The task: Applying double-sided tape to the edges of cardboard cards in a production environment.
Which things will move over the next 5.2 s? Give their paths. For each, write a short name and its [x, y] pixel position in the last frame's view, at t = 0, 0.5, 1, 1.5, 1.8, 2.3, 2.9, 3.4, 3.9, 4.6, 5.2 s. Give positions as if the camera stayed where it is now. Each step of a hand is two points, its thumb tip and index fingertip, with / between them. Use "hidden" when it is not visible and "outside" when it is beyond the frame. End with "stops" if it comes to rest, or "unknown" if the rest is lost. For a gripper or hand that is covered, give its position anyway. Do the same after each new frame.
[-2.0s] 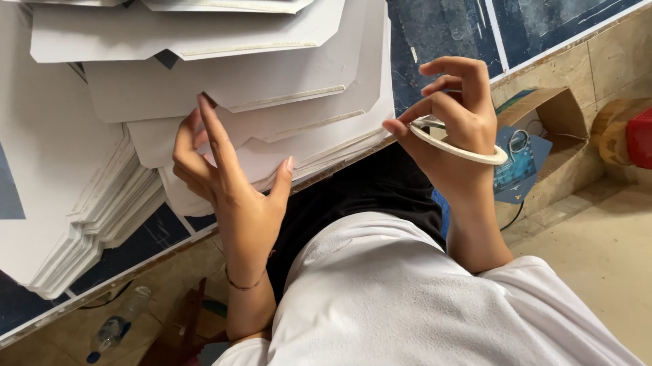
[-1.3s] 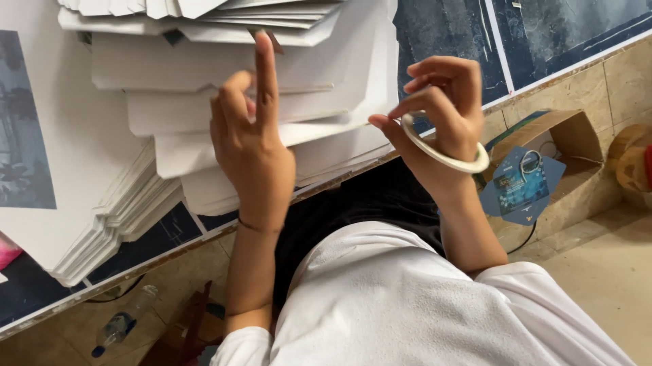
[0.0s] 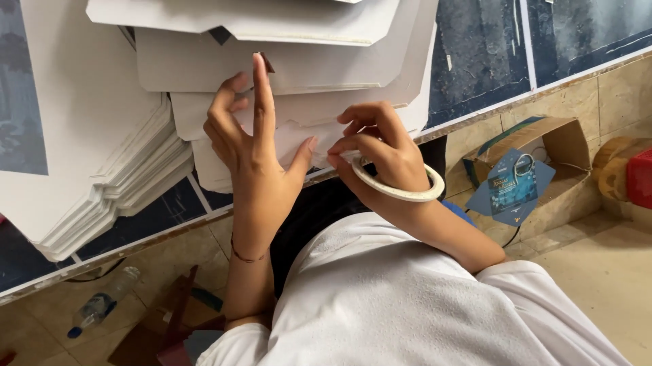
white double-sided tape roll: [398, 178] [405, 181] [486, 146] [507, 157] [473, 135] [465, 155] [404, 177] [411, 178] [484, 142] [524, 144] [481, 150]
small cutter blade: [266, 63] [270, 65] [262, 67] [329, 61] [309, 18] [393, 96] [261, 67] [277, 70] [289, 74] [352, 68] [320, 63]
fanned stack of white cardboard cards: [280, 71] [280, 71] [280, 71] [280, 71] [276, 57] [284, 68] [284, 68] [284, 68] [284, 68] [314, 15] outside
left hand: [319, 137]/[260, 65] [330, 148]/[262, 67] [333, 148]/[259, 68] [281, 107]/[332, 65] [258, 79]/[305, 20] [372, 112]/[398, 95] [319, 136]/[256, 69] [330, 144]/[277, 74] [327, 146]/[291, 75] [307, 120]/[349, 60] [292, 105]/[316, 61]
right hand: [333, 153]/[334, 154] [345, 150]/[342, 140] [418, 115]/[435, 120] [434, 107]/[451, 117] [403, 100]/[418, 104] [413, 116]/[411, 116] [337, 147]/[339, 146] [345, 151]/[348, 134] [418, 112]/[435, 118] [444, 108]/[463, 105] [430, 127]/[444, 122]

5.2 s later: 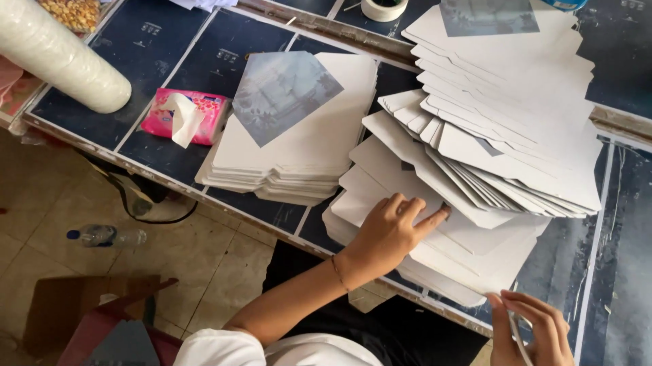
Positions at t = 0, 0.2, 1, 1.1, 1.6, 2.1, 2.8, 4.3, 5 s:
white double-sided tape roll: [520, 338] [537, 345] [528, 308] [517, 318] [527, 326] [565, 327] [534, 305] [534, 333] [443, 270]
small cutter blade: [445, 211] [447, 203] [456, 168] [459, 182] [464, 257] [499, 229] [460, 133] [485, 255] [426, 171]
fanned stack of white cardboard cards: [464, 178] [467, 172] [461, 175] [451, 187] [419, 203] [437, 191] [442, 178] [416, 199] [416, 199]
left hand: [408, 220]/[446, 208] [415, 210]/[445, 202] [411, 187]/[458, 172] [418, 190]/[463, 184] [442, 256]/[470, 257] [475, 253]/[501, 227] [412, 178]/[473, 144] [452, 254]/[483, 248] [410, 217]/[426, 163]
right hand: [490, 295]/[502, 298] [493, 288]/[505, 293] [488, 259]/[497, 265] [484, 266]/[491, 272] [495, 274]/[500, 277] [529, 269]/[534, 274] [498, 265]/[505, 262] [514, 286]/[516, 284] [419, 227]/[421, 225]

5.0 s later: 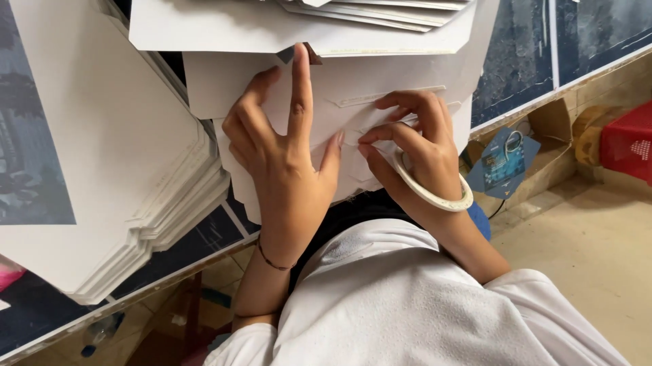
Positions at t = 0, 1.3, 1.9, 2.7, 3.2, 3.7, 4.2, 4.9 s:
white double-sided tape roll: [433, 182] [519, 146] [613, 149] [516, 124] [530, 139] [535, 157] [545, 197] [453, 158]
small cutter blade: [309, 54] [357, 42] [428, 28] outside [430, 94] [428, 93] [446, 95] [289, 22]
fanned stack of white cardboard cards: [321, 81] [321, 81] [351, 84] [332, 43] [336, 73] stops
left hand: [340, 126]/[303, 58] [402, 119]/[367, 55] [451, 134]/[429, 52] [301, 64]/[383, 9] [396, 116]/[438, 92] [397, 124]/[433, 89] [420, 106]/[452, 82] [332, 110]/[290, 32]
right hand: [365, 142]/[366, 142] [459, 109]/[477, 115] [529, 84]/[549, 98] [451, 83]/[460, 89] [469, 90]/[471, 84] [490, 98]/[495, 85] [486, 144]/[486, 144] [381, 118]/[386, 117]

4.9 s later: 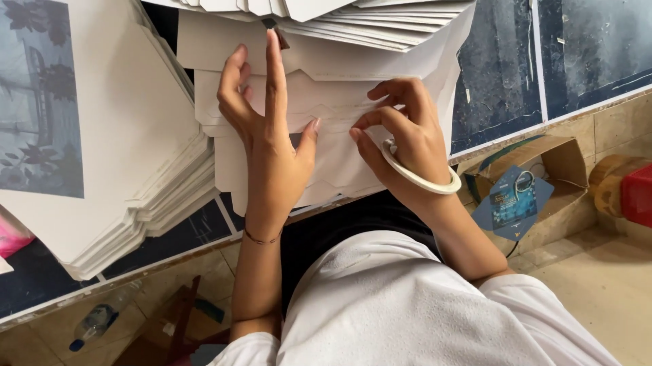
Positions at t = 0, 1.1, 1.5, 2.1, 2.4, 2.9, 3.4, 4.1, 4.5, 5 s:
white double-sided tape roll: [421, 168] [493, 147] [486, 149] [488, 168] [482, 170] [438, 224] [408, 220] [490, 206] [503, 194] [491, 190]
small cutter blade: [279, 39] [279, 38] [357, 121] [403, 120] [368, 118] [299, 112] [295, 109] [327, 108] [380, 82] [423, 148]
fanned stack of white cardboard cards: [321, 86] [321, 86] [321, 86] [321, 86] [321, 86] [325, 96] [326, 107] [326, 107] [325, 104] [324, 95]
left hand: [318, 119]/[274, 44] [334, 119]/[275, 40] [340, 143]/[360, 115] [364, 141]/[416, 111] [420, 124]/[435, 98] [323, 166]/[306, 121] [334, 177]/[295, 114] [384, 176]/[335, 113] [320, 116]/[381, 88] [397, 165]/[427, 145]
right hand: [356, 126]/[361, 126] [433, 110]/[443, 116] [429, 114]/[440, 118] [440, 124]/[442, 122] [441, 128]/[440, 129] [372, 196]/[374, 193] [346, 188]/[347, 179] [432, 166]/[444, 173] [442, 147]/[460, 153] [446, 152]/[444, 153]

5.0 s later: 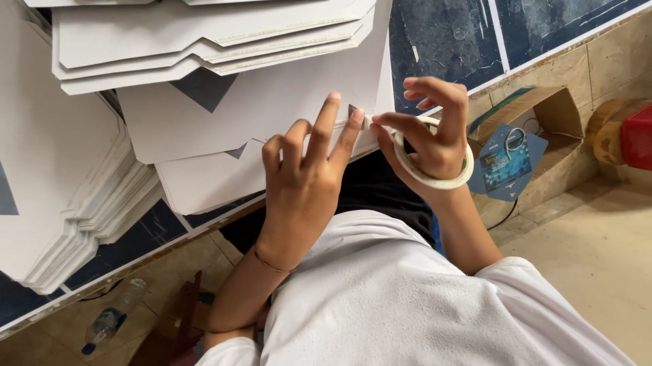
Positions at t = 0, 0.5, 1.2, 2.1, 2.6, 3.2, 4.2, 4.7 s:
white double-sided tape roll: [433, 154] [471, 163] [453, 160] [456, 165] [454, 152] [455, 155] [444, 167] [436, 161]
small cutter blade: [357, 116] [355, 98] [347, 104] [332, 109] [326, 106] [341, 96] [314, 105] [311, 106]
fanned stack of white cardboard cards: [239, 71] [239, 71] [251, 74] [253, 76] [253, 75] [256, 74] [253, 76] [248, 72]
left hand: [332, 138]/[360, 112] [355, 166]/[354, 91] [344, 144]/[346, 101] [283, 140]/[331, 108] [309, 145]/[324, 101] [343, 134]/[338, 91] [333, 151]/[308, 102] [334, 168]/[305, 100]
right hand: [381, 117]/[379, 119] [431, 113]/[432, 115] [389, 132]/[391, 133] [387, 143]/[397, 136] [380, 141]/[398, 120] [382, 149]/[415, 117] [378, 151]/[409, 133] [368, 153]/[408, 124]

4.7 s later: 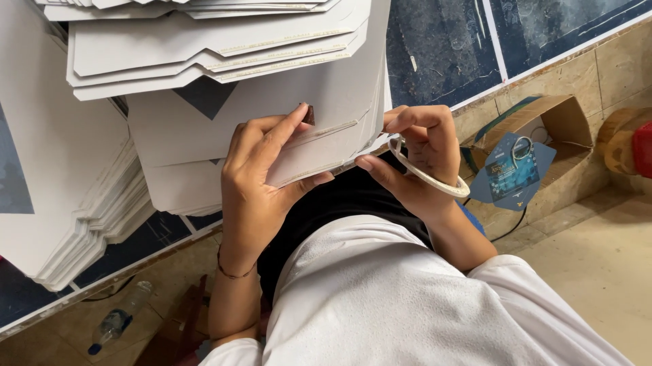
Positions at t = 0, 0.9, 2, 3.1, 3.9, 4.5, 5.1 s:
white double-sided tape roll: [429, 168] [447, 170] [443, 163] [430, 150] [365, 194] [444, 166] [454, 174]
small cutter blade: [308, 114] [301, 31] [180, 131] [338, 131] [249, 116] [253, 115] [329, 107]
fanned stack of white cardboard cards: [250, 81] [242, 84] [240, 98] stops
left hand: [329, 173]/[302, 108] [277, 104]/[274, 41] [292, 170]/[172, 141] [315, 148]/[339, 125] [283, 167]/[244, 120] [292, 174]/[247, 117] [308, 145]/[324, 108]
right hand: [363, 159]/[401, 131] [391, 133]/[385, 126] [371, 146]/[387, 142] [367, 123]/[378, 126] [298, 177]/[303, 180] [374, 143]/[391, 143] [383, 139]/[408, 142]

